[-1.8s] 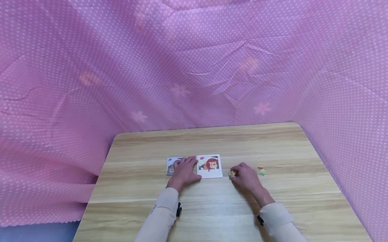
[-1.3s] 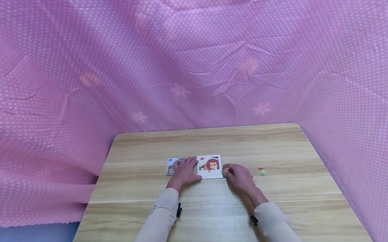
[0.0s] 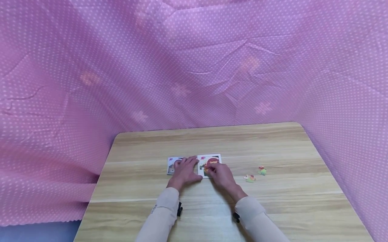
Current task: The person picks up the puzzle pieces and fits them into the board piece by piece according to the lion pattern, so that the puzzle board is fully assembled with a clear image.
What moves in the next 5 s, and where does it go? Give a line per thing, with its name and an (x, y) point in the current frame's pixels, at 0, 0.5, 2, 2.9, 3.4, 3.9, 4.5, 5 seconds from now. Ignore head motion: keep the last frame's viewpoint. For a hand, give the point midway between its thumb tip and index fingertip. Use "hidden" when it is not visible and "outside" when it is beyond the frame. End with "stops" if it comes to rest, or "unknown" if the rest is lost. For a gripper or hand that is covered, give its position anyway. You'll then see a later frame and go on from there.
right hand: (203, 170) (202, 171) (200, 171) (216, 172) (225, 173) (233, 173) (243, 175) (246, 176)

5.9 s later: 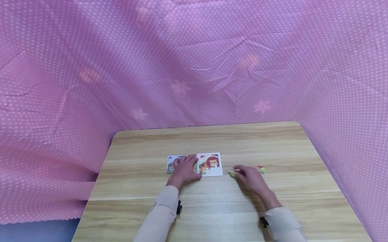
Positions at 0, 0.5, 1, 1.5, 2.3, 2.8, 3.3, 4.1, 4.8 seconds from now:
green and cream puzzle piece: (233, 173) (220, 171) (213, 167) (209, 165) (206, 164) (206, 164) stops
right hand: (231, 172) (218, 169) (211, 166) (207, 163) (203, 161) (203, 162) (200, 165) (210, 167) (231, 164)

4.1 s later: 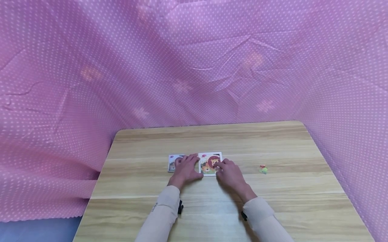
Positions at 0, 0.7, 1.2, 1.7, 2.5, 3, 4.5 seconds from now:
red and green puzzle piece: (264, 169) (264, 169) (262, 168) (261, 167) (262, 168) (263, 169) (234, 164)
right hand: (213, 168) (234, 165) (245, 164) (253, 165) (255, 166) (257, 166) (231, 161)

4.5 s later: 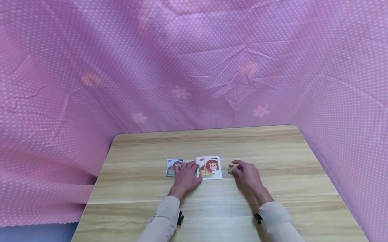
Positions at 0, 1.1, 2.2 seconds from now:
red and green puzzle piece: (232, 168) (222, 175) (217, 173)
right hand: (230, 166) (219, 173) (214, 173)

